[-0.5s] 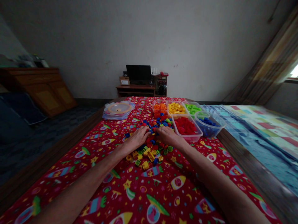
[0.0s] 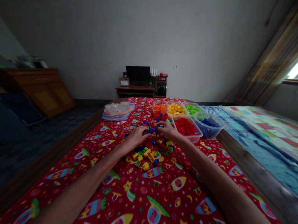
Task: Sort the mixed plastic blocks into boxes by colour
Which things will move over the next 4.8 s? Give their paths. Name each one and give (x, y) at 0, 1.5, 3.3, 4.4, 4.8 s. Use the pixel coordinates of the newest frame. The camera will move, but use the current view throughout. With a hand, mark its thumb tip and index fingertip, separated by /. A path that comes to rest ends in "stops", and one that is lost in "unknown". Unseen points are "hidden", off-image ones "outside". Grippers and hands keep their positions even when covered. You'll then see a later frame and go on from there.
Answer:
pile of mixed plastic blocks: (150, 144) (152, 139) (146, 142) stops
left hand: (149, 134)/(148, 133) (164, 143)/(168, 140) (146, 145)/(146, 145) (139, 139)/(142, 136) (140, 139)/(141, 137)

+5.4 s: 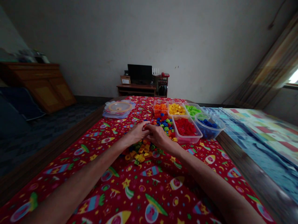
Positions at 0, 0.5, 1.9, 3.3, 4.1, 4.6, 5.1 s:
handful of red blocks: (147, 129) (183, 117) hidden hidden hidden hidden hidden
handful of red blocks: hidden hidden (144, 132) (181, 120) hidden hidden hidden
left hand: (153, 131)/(151, 123) (133, 128)/(133, 127) (149, 136)/(148, 134) (131, 128)/(132, 128) (136, 132)/(136, 131) (142, 134)/(145, 135) (143, 141)/(145, 142)
right hand: (146, 137)/(143, 133) (180, 116)/(179, 116) unknown

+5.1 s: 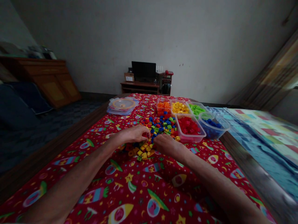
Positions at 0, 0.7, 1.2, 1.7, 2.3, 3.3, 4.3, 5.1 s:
pile of mixed plastic blocks: (150, 138) (150, 138) (150, 138) (150, 138) (153, 132) stops
handful of red blocks: (146, 135) (156, 123) (170, 116) hidden hidden hidden hidden hidden
left hand: (146, 138)/(148, 139) (158, 128)/(160, 124) (156, 124)/(158, 126) (139, 120)/(139, 123) (142, 119)/(147, 122) (148, 142)/(149, 139) (155, 130)/(156, 124) (154, 131)/(152, 135)

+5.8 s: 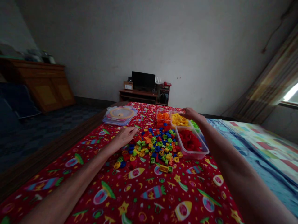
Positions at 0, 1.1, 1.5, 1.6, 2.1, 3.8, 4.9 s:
pile of mixed plastic blocks: (151, 147) (159, 140) (158, 144) (157, 147) stops
right hand: (180, 114)/(181, 113) (158, 152)/(155, 142) (156, 142)/(156, 144) (153, 148)/(152, 146) (155, 145)/(157, 147) unknown

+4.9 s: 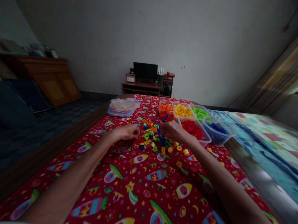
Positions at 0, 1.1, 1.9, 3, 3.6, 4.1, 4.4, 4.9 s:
handful of yellow blocks: hidden hidden hidden (151, 131) (154, 131) (174, 115) (184, 106) hidden
left hand: (135, 136)/(137, 138) (140, 137)/(144, 137) (143, 138)/(147, 140) (151, 130)/(149, 130) (149, 132)/(156, 122) (147, 126)/(150, 125) (145, 129)/(150, 127) (139, 147)/(143, 141)
right hand: (164, 132)/(163, 135) (155, 143)/(153, 141) (155, 137)/(155, 139) (155, 127)/(155, 129) (156, 125)/(151, 126) unknown

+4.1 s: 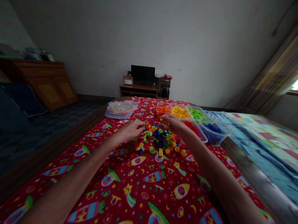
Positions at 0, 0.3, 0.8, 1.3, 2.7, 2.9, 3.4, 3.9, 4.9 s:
handful of yellow blocks: (171, 116) (181, 108) hidden hidden hidden hidden hidden hidden hidden
left hand: (144, 128)/(148, 127) (143, 131)/(148, 128) (137, 149)/(141, 143) (139, 146)/(142, 146) (155, 148)/(156, 146) (155, 149)/(155, 148) (150, 140)/(151, 138) (146, 145)/(150, 139) (149, 143)/(150, 142)

